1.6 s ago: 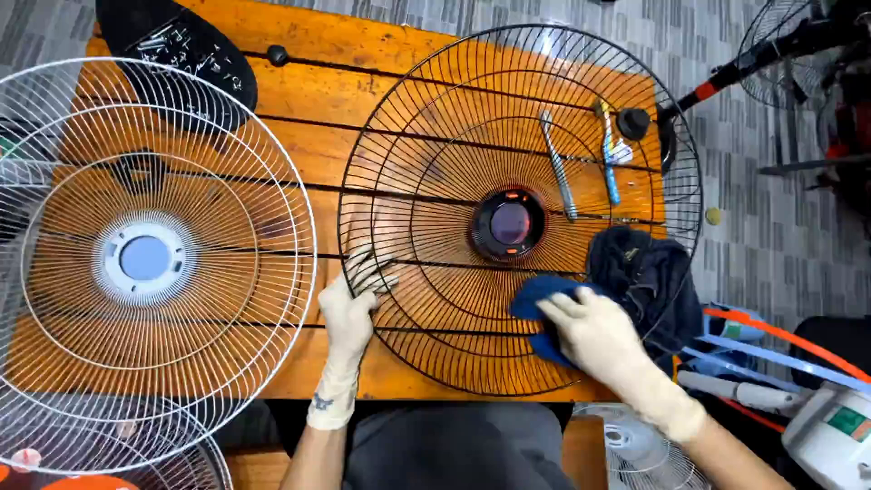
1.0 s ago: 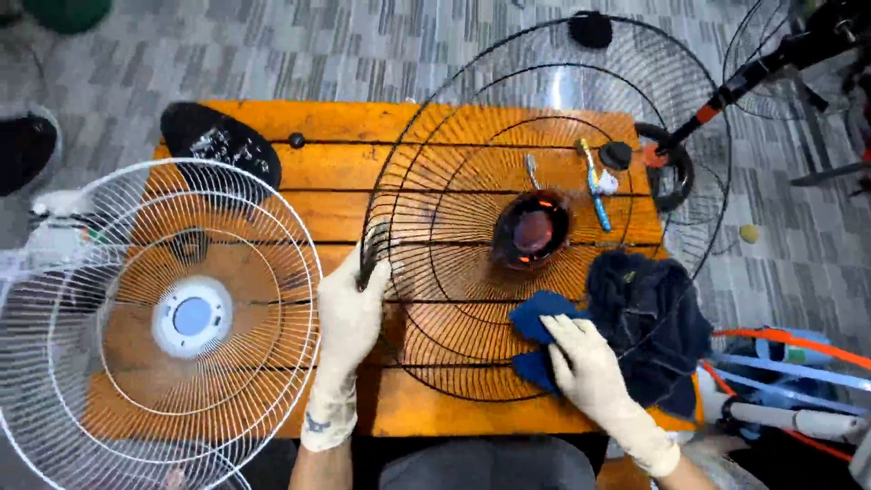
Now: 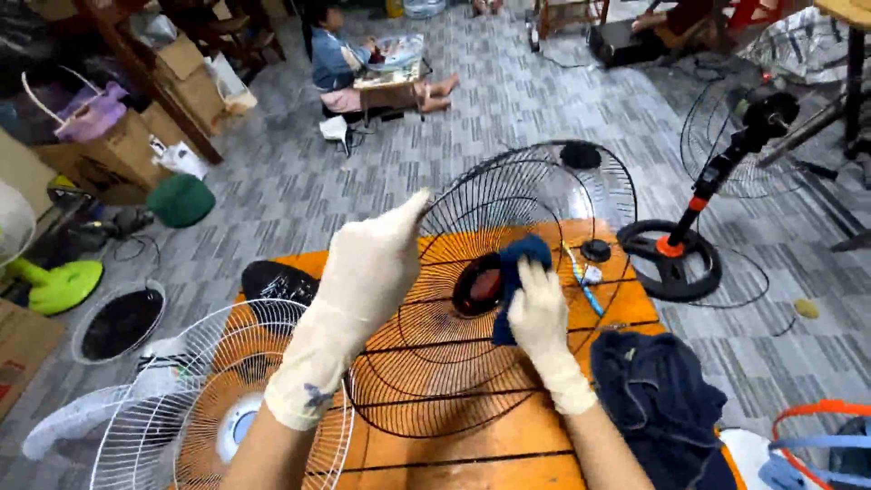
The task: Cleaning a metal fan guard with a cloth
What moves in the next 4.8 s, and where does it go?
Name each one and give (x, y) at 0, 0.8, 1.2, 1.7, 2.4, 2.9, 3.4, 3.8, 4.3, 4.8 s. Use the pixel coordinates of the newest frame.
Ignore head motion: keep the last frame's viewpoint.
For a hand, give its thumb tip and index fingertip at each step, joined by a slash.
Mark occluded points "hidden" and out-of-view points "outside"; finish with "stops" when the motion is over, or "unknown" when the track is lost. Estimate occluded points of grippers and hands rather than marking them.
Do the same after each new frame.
black wire fan guard: (482, 284) (472, 294) (475, 288) (471, 292) (472, 294) (458, 296) (478, 291) (488, 291) (496, 286) (498, 286)
small blue cloth: (521, 279) (432, 374) (441, 327) (449, 345) (473, 365) (489, 365) (501, 354) (515, 325) (517, 328) (509, 334)
left hand: (404, 228)/(429, 194) (376, 254)/(395, 210) (378, 258)/(393, 216) (376, 258)/(390, 226) (371, 262)/(389, 223) (356, 269)/(365, 232) (367, 268)/(382, 235) (379, 276)/(399, 240) (399, 280)/(417, 238) (403, 286)/(421, 243)
right hand: (522, 290)/(517, 257) (387, 423)/(399, 386) (380, 379)/(394, 327) (395, 393)/(417, 342) (418, 405)/(437, 372) (418, 404)/(442, 358) (439, 382)/(474, 337) (450, 357)/(475, 314) (473, 337)/(488, 309) (511, 321)/(502, 305)

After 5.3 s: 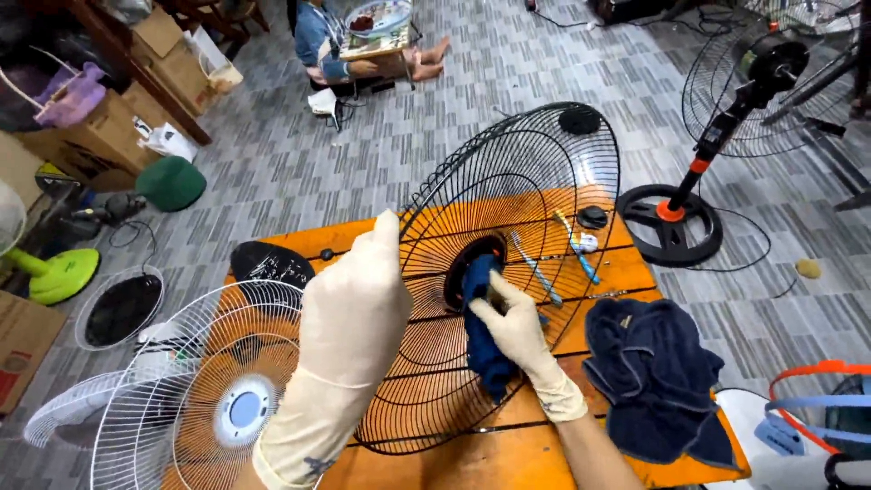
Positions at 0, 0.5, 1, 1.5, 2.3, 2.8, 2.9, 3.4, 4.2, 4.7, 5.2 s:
black wire fan guard: (475, 268) (473, 276) (482, 278) (486, 278) (482, 274) (486, 274) (489, 272) (475, 276) (466, 272) (479, 268) (460, 281)
small blue cloth: (489, 327) (495, 332) (499, 334) (491, 348) (499, 352) (480, 349) (460, 324) (550, 278) (486, 323) (494, 308) (494, 350)
left hand: (368, 263)/(384, 217) (361, 268)/(372, 220) (376, 271)/(386, 221) (365, 278)/(381, 226) (371, 272)/(386, 223) (368, 269)/(383, 218) (371, 269)/(387, 220) (357, 267)/(376, 211) (403, 245)/(401, 216) (415, 261)/(407, 227) (361, 262)/(372, 219)
right hand: (475, 302)/(476, 271) (469, 339)/(462, 336) (466, 335)/(464, 328) (517, 328)/(507, 309) (501, 256)/(502, 259) (491, 352)/(484, 333) (479, 330)/(465, 308) (603, 269)/(594, 255) (478, 313)/(475, 305) (500, 297)/(493, 275) (506, 312)/(497, 292)

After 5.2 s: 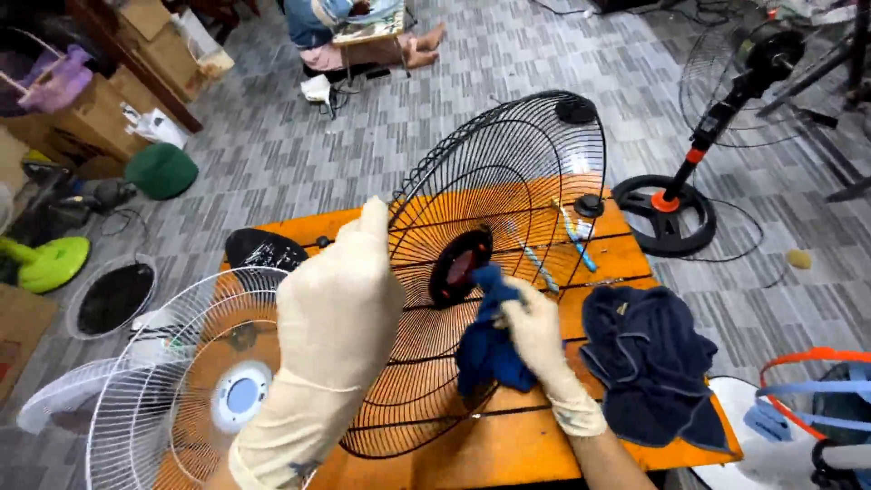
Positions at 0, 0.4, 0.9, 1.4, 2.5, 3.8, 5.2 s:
black wire fan guard: (460, 267) (456, 269) (461, 271) (462, 263) (478, 265) (476, 266) (489, 267)
small blue cloth: (491, 338) (490, 216) (535, 258) (516, 283) (499, 216) (510, 301) (427, 350)
left hand: (359, 247)/(371, 204) (363, 233)/(382, 182) (351, 249)/(373, 202) (362, 246)/(379, 196) (398, 238)/(408, 202) (400, 231)/(406, 196) (377, 257)/(400, 205)
right hand: (503, 300)/(494, 280) (431, 227)/(435, 212) (492, 240)/(487, 233) (493, 277)/(491, 268) (477, 211)/(480, 208) (447, 307)/(466, 281) (419, 339)/(427, 322)

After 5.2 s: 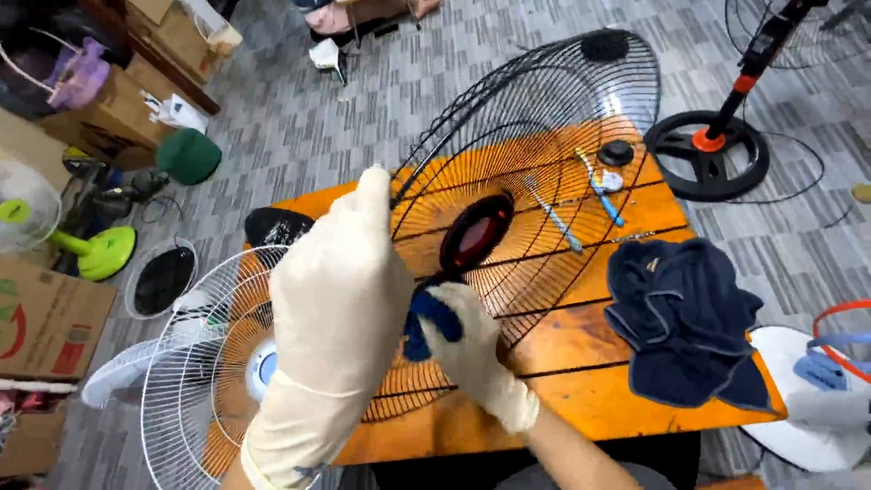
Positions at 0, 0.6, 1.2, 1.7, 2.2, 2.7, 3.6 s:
small blue cloth: (430, 321) (481, 285) (523, 249) (545, 212) (546, 168) (542, 138) (443, 227)
left hand: (353, 232)/(370, 173) (352, 225)/(374, 184) (349, 226)/(368, 184) (370, 226)/(383, 188) (367, 237)/(373, 182) (379, 223)/(380, 182) (393, 223)/(382, 182)
right hand: (424, 309)/(430, 292) (471, 281)/(480, 269) (511, 258)/(505, 241) (531, 230)/(517, 219) (541, 188)/(524, 172) (540, 171)/(514, 163) (422, 262)/(419, 241)

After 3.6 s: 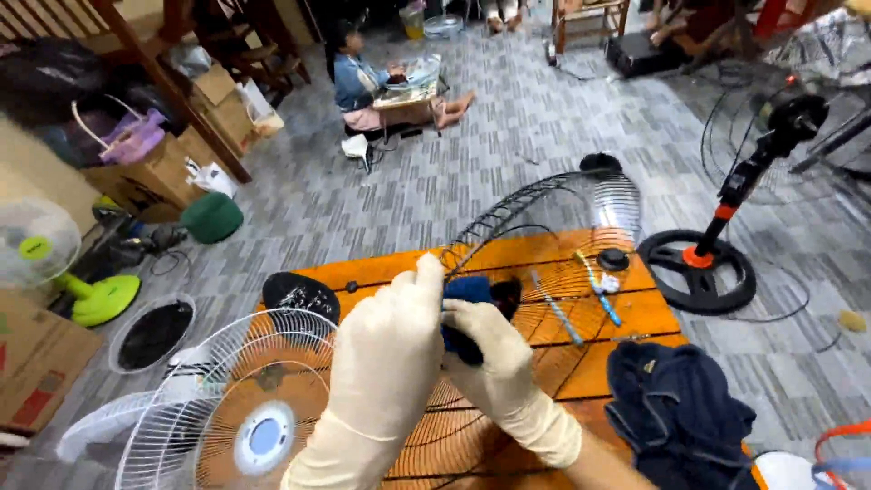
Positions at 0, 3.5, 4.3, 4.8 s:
black wire fan guard: (493, 302) (462, 298) (479, 318) (497, 344)
small blue cloth: (465, 306) (577, 460) (533, 274) (560, 295)
left hand: (427, 298)/(423, 263) (335, 405)/(348, 386) (354, 428)/(348, 405) (371, 414)/(380, 401)
right hand: (443, 335)/(444, 316) (633, 421)/(612, 379) (540, 269)/(546, 249) (578, 281)/(575, 260)

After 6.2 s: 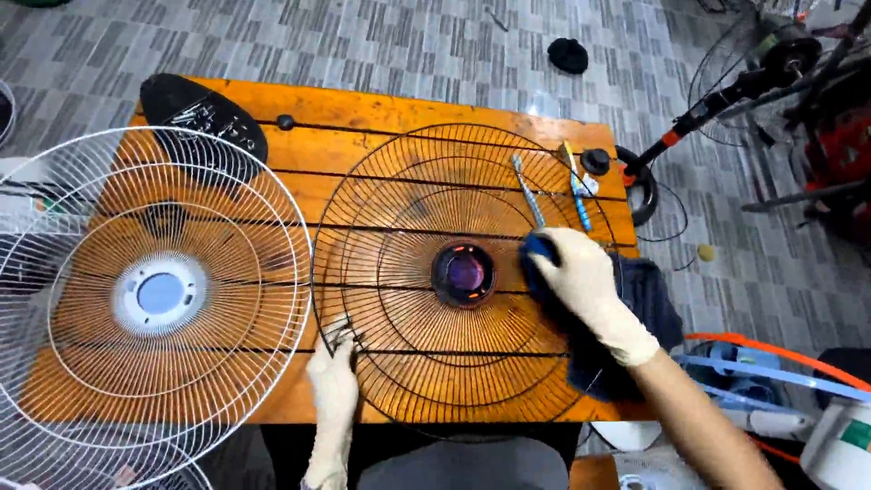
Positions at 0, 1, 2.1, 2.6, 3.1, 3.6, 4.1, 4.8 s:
small blue cloth: (540, 259) (519, 244) (478, 189) (516, 225) (510, 233) (491, 228) (512, 262) (541, 322)
left hand: (347, 341)/(349, 319) (504, 369)/(493, 304) stops
right hand: (531, 256)/(538, 232) (530, 251)/(518, 240) (488, 187)/(481, 185) (525, 228)/(522, 220) (518, 233)/(516, 228) (499, 233)/(490, 234) (520, 270)/(508, 260) (550, 337)/(551, 330)

